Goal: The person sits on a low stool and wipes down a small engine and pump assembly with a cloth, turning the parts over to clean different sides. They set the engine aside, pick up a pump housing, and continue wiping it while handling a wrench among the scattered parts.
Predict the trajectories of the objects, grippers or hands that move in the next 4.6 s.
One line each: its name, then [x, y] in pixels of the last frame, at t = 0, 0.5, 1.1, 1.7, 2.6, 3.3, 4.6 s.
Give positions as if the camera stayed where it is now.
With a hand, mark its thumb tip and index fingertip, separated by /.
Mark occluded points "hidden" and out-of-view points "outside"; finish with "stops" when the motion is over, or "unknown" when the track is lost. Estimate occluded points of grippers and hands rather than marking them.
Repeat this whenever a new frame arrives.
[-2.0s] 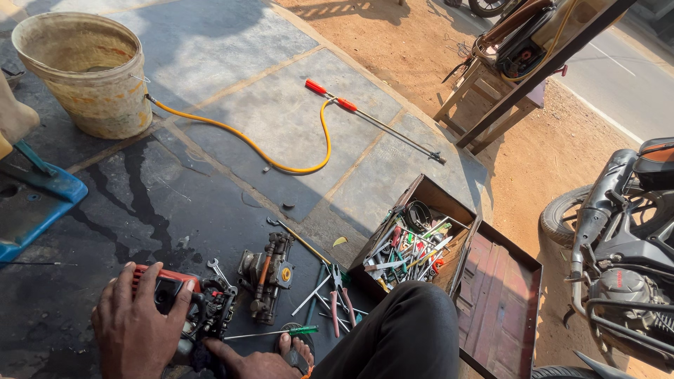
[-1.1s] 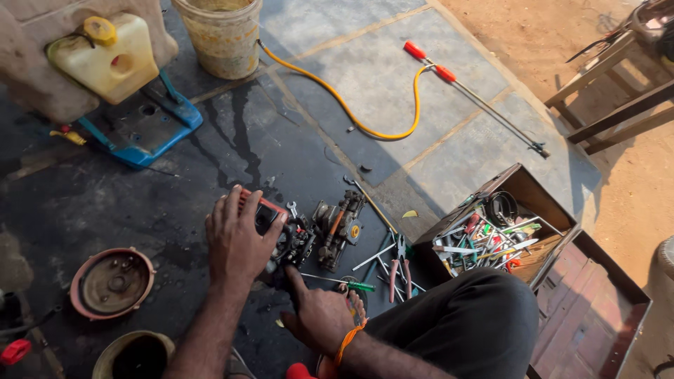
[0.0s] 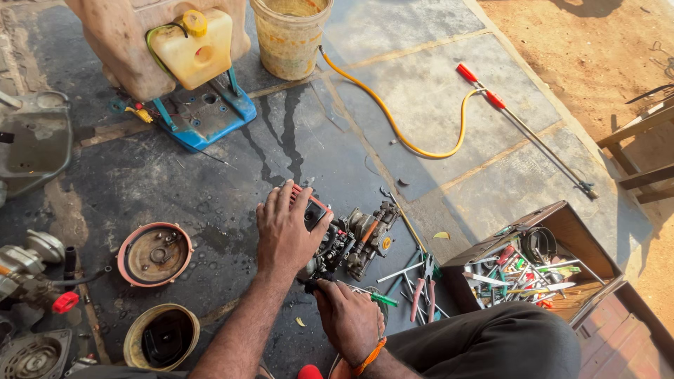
red, yellow and black rag: [318, 284] [321, 270] [325, 312] [325, 279] [337, 318] [336, 275] [328, 264]
right hand: [315, 295]/[319, 285] [317, 309]/[319, 275] [320, 301]/[330, 300] [320, 300]/[332, 278] [313, 300]/[325, 263] [342, 280]/[348, 265] [331, 260]/[332, 255]

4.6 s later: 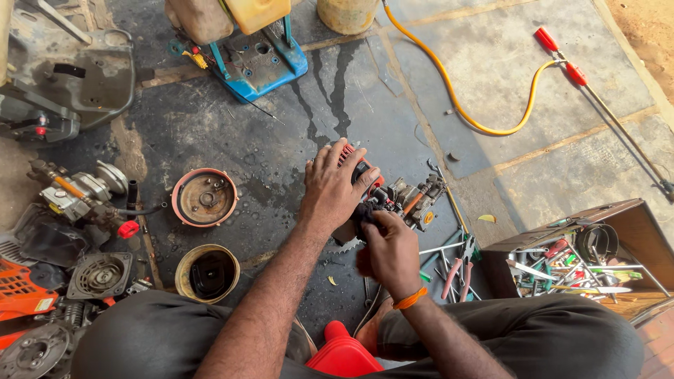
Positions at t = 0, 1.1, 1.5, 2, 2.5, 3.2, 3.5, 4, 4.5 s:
red, yellow and black rag: [365, 232] [395, 257] [358, 299] [393, 253] [399, 224] [371, 235] [375, 230] [407, 226] [382, 229]
left hand: [378, 172]/[362, 151] [368, 170]/[353, 146] [361, 195]/[359, 157] [369, 186]/[363, 153] [371, 180]/[367, 152] [371, 177]/[350, 144] [367, 178]/[347, 146] [372, 178]/[353, 142] [363, 181]/[343, 143]
right hand: [369, 228]/[369, 223] [416, 226]/[407, 233] [353, 289]/[359, 287] [400, 231]/[401, 225] [366, 228]/[366, 211] [373, 222]/[380, 209] [368, 213]/[381, 203] [432, 200]/[420, 198] [369, 211]/[385, 194]

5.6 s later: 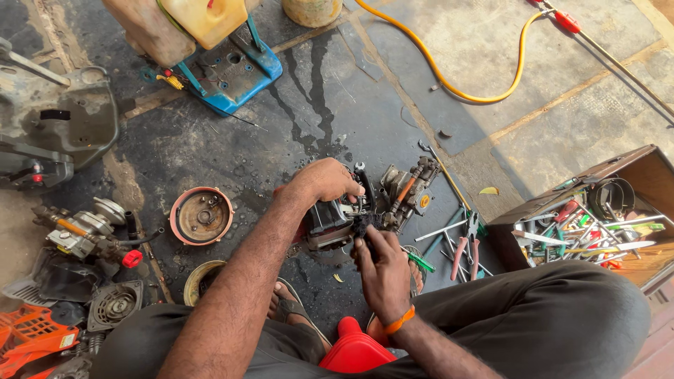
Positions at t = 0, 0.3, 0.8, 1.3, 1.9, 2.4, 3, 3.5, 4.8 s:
small engine with red cover: [330, 214] [330, 214] [330, 217] [329, 218] [332, 218] [334, 202] [338, 203] [344, 202] [324, 166]
red, yellow and black rag: [363, 234] [359, 285] [362, 280] [355, 290] [371, 274] [430, 231] [385, 268] [419, 209] [376, 186]
left hand: [359, 194]/[350, 198] [363, 194]/[350, 200] [367, 190]/[354, 197] [364, 195]/[349, 202] [369, 201]/[351, 199] [353, 157]/[325, 146] [376, 238]/[392, 241] [367, 236]/[349, 141] [352, 192]/[289, 138]
right hand: [355, 241]/[365, 223] [346, 257]/[358, 216] [357, 256]/[359, 224] [356, 262]/[354, 222] [372, 255]/[380, 247] [461, 191]/[445, 200] [382, 273]/[382, 243] [438, 181]/[422, 185] [367, 187]/[373, 179]

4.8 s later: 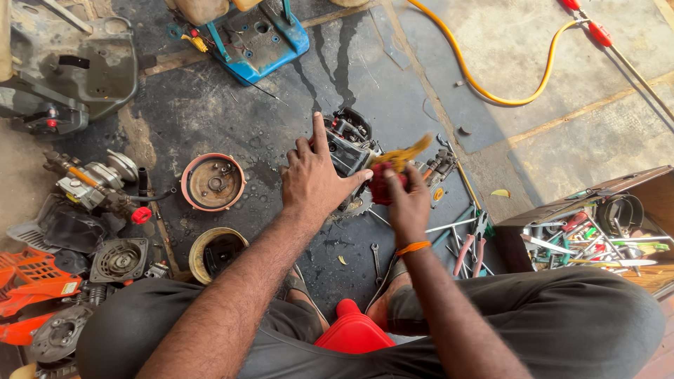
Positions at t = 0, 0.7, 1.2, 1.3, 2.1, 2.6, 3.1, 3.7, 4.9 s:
small engine with red cover: [342, 147] [351, 143] [352, 142] [350, 144] [349, 144] [357, 140] [320, 94] [394, 91] [413, 110]
red, yellow and black rag: [392, 174] [356, 200] [346, 215] [343, 231] [385, 238] [404, 198] [501, 202] [504, 223] [505, 241]
left hand: [369, 176]/[313, 114] [373, 169]/[324, 107] [375, 167]/[327, 107] [375, 168]/[327, 109] [371, 173]/[326, 112] [372, 167]/[343, 103] [343, 118]/[277, 50] [407, 99]/[362, 44] [427, 122]/[391, 124]
right hand: [383, 173]/[389, 166] [345, 216]/[345, 194] [343, 212]/[351, 188] [342, 223]/[343, 203] [387, 225]/[389, 214] [405, 184]/[401, 178] [501, 176]/[487, 159] [487, 198]/[503, 169] [503, 256]/[506, 212]

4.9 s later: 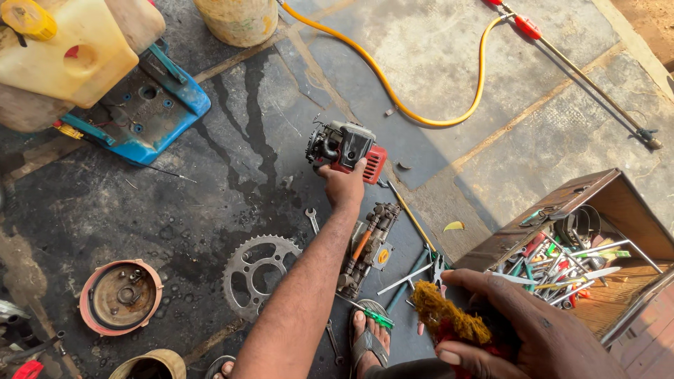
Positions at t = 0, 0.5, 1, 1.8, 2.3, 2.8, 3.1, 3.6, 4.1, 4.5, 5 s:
red, yellow and black rag: [458, 324] [468, 329] [531, 303] [521, 294] [531, 294] [546, 295] [526, 295] [494, 289] [446, 257] [420, 242] [408, 250]
metal pump assembly with orange tube: [366, 248] [368, 242] [363, 249] [365, 248] [375, 256] [400, 264] [403, 264] [386, 270] [282, 292] [277, 289] [283, 303]
left hand: [365, 158]/[330, 162] [375, 247]/[349, 227] [372, 267]/[340, 245] [345, 208]/[329, 206] [361, 211]/[345, 210] [419, 229]/[395, 213] [419, 232]/[389, 213] [395, 228]/[357, 213] [241, 231]/[252, 237] [254, 231]/[249, 232] [270, 231]/[265, 231]
right hand: [457, 350]/[455, 280] [452, 315]/[461, 291] [533, 283]/[531, 238] [520, 262]/[514, 246] [533, 262]/[525, 245] [554, 265]/[548, 249] [523, 261]/[521, 249] [492, 260]/[490, 239] [437, 246]/[441, 216] [407, 226]/[413, 200] [392, 236]/[400, 208]

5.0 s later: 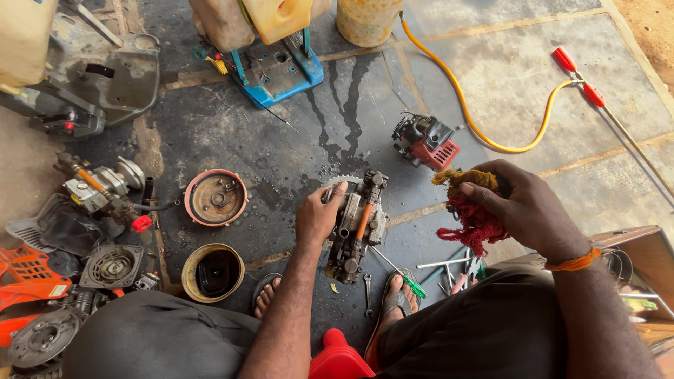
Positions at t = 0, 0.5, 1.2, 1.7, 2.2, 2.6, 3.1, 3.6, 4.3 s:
red, yellow and black rag: [472, 208] [409, 199] [367, 230] [370, 230] [372, 227] [370, 246] [367, 231] [359, 240] [362, 240]
left hand: [344, 184]/[331, 190] [378, 186]/[354, 174] [383, 190]/[359, 183] [383, 185]/[362, 181] [383, 190]/[362, 184] [380, 190]/[361, 183] [376, 191]/[357, 184] [376, 191]/[359, 185] [370, 190]/[350, 179]
right hand: [465, 189]/[471, 178] [412, 186]/[414, 183] [373, 235]/[374, 212] [371, 243]/[374, 228] [372, 237]/[376, 221] [380, 261]/[383, 246] [368, 248]/[374, 231] [360, 258]/[358, 234] [356, 273]/[361, 263]

